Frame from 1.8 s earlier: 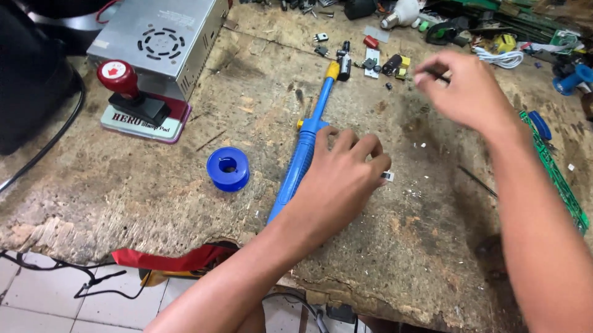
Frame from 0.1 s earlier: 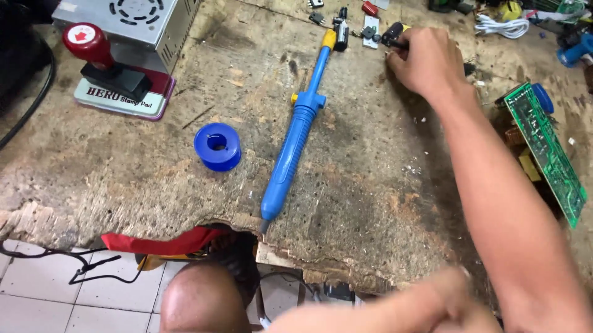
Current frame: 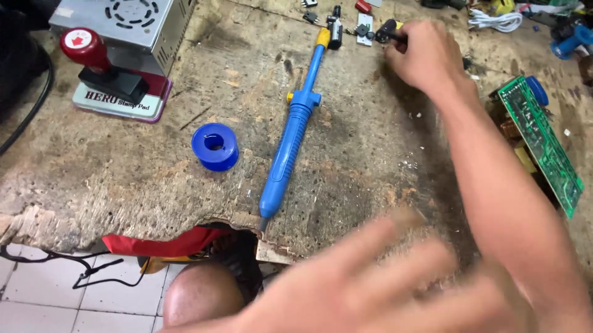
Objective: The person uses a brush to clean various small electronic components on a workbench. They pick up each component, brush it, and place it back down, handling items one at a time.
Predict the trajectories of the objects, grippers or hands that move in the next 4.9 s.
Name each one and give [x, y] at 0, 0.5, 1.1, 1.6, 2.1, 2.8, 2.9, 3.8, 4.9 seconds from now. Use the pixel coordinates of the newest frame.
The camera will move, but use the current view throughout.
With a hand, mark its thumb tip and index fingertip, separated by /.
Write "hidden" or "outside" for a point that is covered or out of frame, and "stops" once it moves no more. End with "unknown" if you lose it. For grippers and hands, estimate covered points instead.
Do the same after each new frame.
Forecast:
black-handled brush: [432, 50] [464, 155] [530, 156] [513, 161] [512, 153] [508, 146] [514, 151] [512, 161] [443, 29]
tiny black component: hidden [409, 162] [426, 180] [411, 169] [417, 166] [413, 163] [412, 163] [419, 165] [424, 44]
left hand: [439, 291]/[441, 278] [407, 193]/[418, 156] [422, 188]/[427, 179] [410, 178]/[415, 167] [419, 176]/[412, 169] [411, 171]/[410, 161] [413, 171]/[412, 162] [420, 173]/[419, 165] [412, 221]/[416, 209]
right hand: [391, 53]/[392, 60] [418, 172]/[414, 170] [555, 150]/[497, 151] [542, 151]/[500, 154] [558, 143]/[516, 144] [547, 139]/[511, 140] [554, 140]/[517, 143] [517, 144]/[481, 135] [433, 50]/[433, 25]

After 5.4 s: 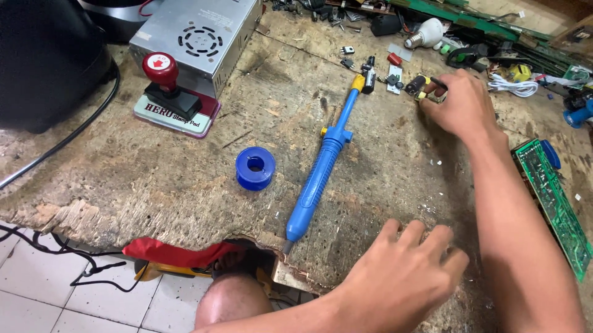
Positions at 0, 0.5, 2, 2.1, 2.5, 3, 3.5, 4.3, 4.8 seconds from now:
black-handled brush: [441, 84] [454, 181] [577, 234] [551, 227] [582, 236] [584, 234] [566, 231] [565, 219] [486, 225]
small yellow-taped transformer: [422, 95] [415, 191] [408, 203] [404, 201] [404, 200] [400, 195] [392, 210] [387, 207] hidden
left hand: [441, 272]/[445, 260] [420, 235]/[413, 193] [451, 245]/[444, 208] [448, 242]/[440, 205] [454, 244]/[443, 206] [452, 236]/[458, 204] [453, 256]/[451, 215] [448, 250]/[445, 215] [414, 235]/[472, 206]
right hand: [423, 105]/[428, 90] [419, 195]/[411, 185] outside/[583, 233] outside/[563, 228] outside/[590, 231] outside/[589, 227] outside/[565, 226] [584, 216]/[555, 212] [446, 237]/[444, 224]

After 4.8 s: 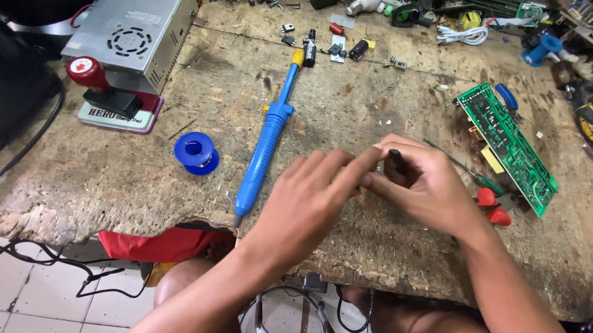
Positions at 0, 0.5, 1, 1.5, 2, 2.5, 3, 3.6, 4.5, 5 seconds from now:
black-handled brush: [398, 162] [387, 39] [386, 49] [386, 80] [403, 162] [449, 161] [445, 173] [456, 156] [447, 160] [446, 175]
dark brown cylindrical capacitor: [359, 50] [359, 50] [357, 50] [352, 92] [341, 168] [348, 172] [343, 168] [345, 169] [345, 175] [342, 174]
left hand: [336, 184]/[371, 143] [394, 229]/[392, 169] [389, 229]/[382, 180] [349, 181]/[330, 128] [356, 191]/[348, 167] [335, 184]/[353, 155] [354, 190]/[349, 152] [357, 195]/[343, 154] [357, 194]/[341, 153] [360, 195]/[337, 163]
right hand: [362, 179]/[366, 169] [372, 63]/[379, 58] [356, 62]/[353, 43] [355, 79]/[350, 80] [399, 158]/[372, 153] [502, 153]/[461, 150] [491, 166]/[458, 167] [505, 151]/[478, 145] [478, 166]/[451, 164] [480, 176]/[452, 172]

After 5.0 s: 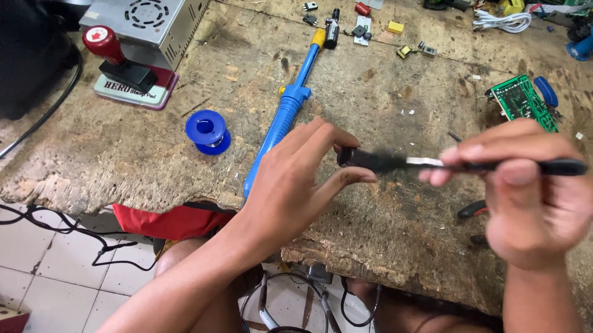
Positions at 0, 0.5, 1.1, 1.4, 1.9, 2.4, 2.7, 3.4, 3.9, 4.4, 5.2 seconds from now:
black-handled brush: [475, 166] [483, 157] [487, 184] [491, 142] [496, 154] [492, 151] [492, 167] [476, 168] [489, 170] outside outside
dark brown cylindrical capacitor: [357, 159] [360, 159] [361, 161] [361, 159] [365, 166] [364, 167] [361, 167] [362, 160] [360, 162] [365, 151] [410, 33]
left hand: [375, 182]/[352, 146] [371, 182]/[354, 143] [372, 183]/[354, 144] [373, 182]/[354, 143] [376, 190]/[360, 149] [374, 191]/[360, 149] [375, 190]/[362, 150] [358, 178]/[367, 132] [368, 182]/[365, 148] [377, 168]/[378, 142] [403, 32]/[423, 9]
right hand: [516, 168]/[482, 163] [533, 164]/[491, 157] [542, 183]/[496, 171] [537, 162]/[508, 147] [541, 165]/[515, 152] [535, 169]/[509, 162] [537, 172]/[505, 161] [515, 176]/[491, 168] [526, 180]/[502, 165] outside outside

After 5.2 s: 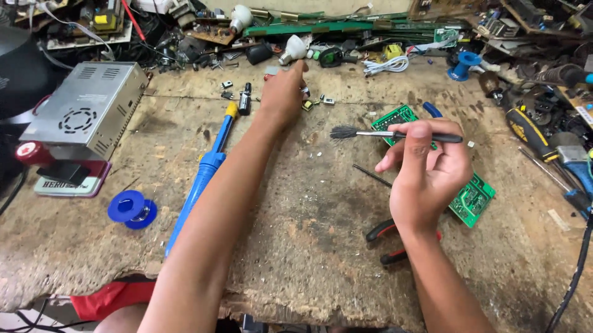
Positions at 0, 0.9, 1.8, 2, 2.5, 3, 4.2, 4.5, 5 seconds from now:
black-handled brush: [396, 135] [387, 139] [305, 192] [295, 180] [308, 182] [294, 190] [295, 197] [299, 193] [296, 184]
yellow box capacitor: hidden [295, 64] [202, 210] [198, 211] [199, 213] [185, 217] [168, 232] [161, 228] [162, 217]
left hand: [295, 94]/[304, 75] [287, 68]/[294, 60] [220, 208]/[228, 199] [221, 213]/[223, 201] [220, 213]/[222, 204] [209, 214]/[217, 202] [218, 248]/[193, 201] [207, 240]/[184, 198] [189, 218]/[190, 197]
right hand: [420, 126]/[410, 135] [408, 130]/[400, 140] [322, 185]/[320, 184] [307, 183]/[310, 181] [321, 182]/[323, 179] [306, 190]/[309, 185] [310, 192]/[313, 187] [313, 191]/[318, 186] [307, 186]/[311, 184]

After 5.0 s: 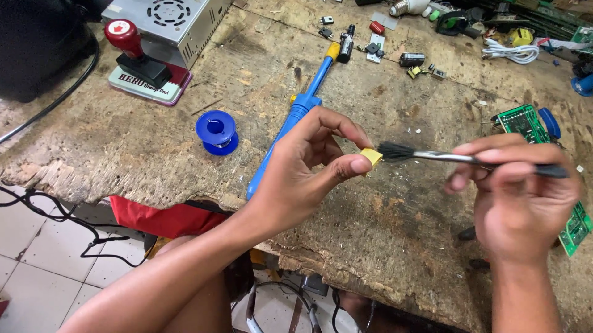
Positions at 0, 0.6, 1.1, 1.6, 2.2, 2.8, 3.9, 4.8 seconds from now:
black-handled brush: [473, 160] [453, 173] [463, 169] [451, 173] [456, 170] [463, 164] [586, 125] outside
yellow box capacitor: [371, 156] [357, 158] [368, 159] [365, 142] [350, 151] [352, 152] [371, 165] [413, 78]
left hand: [366, 165]/[356, 140] [357, 147]/[354, 147] [357, 146]/[381, 150] [356, 140]/[370, 138] [343, 132]/[358, 133] [345, 136]/[352, 129] [372, 175]/[378, 149] [362, 53]/[387, 34]
right hand: [507, 167]/[489, 165] [493, 192]/[474, 180] [500, 186]/[481, 170] [485, 189]/[473, 176] [491, 194]/[475, 174] [490, 178]/[478, 166] outside outside

